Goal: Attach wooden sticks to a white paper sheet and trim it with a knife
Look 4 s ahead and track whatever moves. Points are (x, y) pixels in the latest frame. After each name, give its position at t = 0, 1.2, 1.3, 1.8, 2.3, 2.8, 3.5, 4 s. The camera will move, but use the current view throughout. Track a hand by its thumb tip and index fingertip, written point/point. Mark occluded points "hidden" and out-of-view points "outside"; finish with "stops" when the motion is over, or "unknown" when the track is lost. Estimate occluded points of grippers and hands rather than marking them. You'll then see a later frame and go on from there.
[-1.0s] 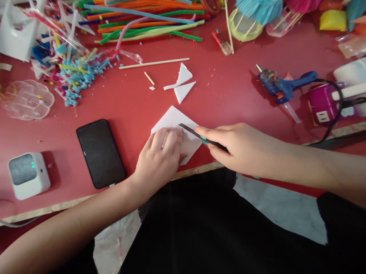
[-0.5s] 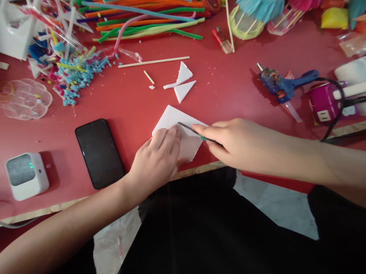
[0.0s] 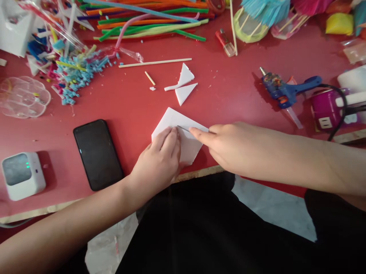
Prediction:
craft knife with teal handle: (189, 131) (197, 139) (197, 139) (185, 133) (184, 132) (194, 138) (217, 141) (204, 137)
left hand: (186, 160)/(178, 134) (183, 159)/(179, 137) (184, 159)/(179, 137) (177, 155)/(179, 135) (184, 158)/(179, 135) (185, 159)/(179, 136) (187, 157)/(173, 133) (186, 149)/(175, 128)
right hand: (222, 145)/(191, 130) (210, 146)/(188, 131) (211, 146)/(188, 130) (214, 153)/(187, 132) (217, 151)/(189, 131) (236, 160)/(198, 139) (237, 151)/(211, 129) (215, 143)/(195, 127)

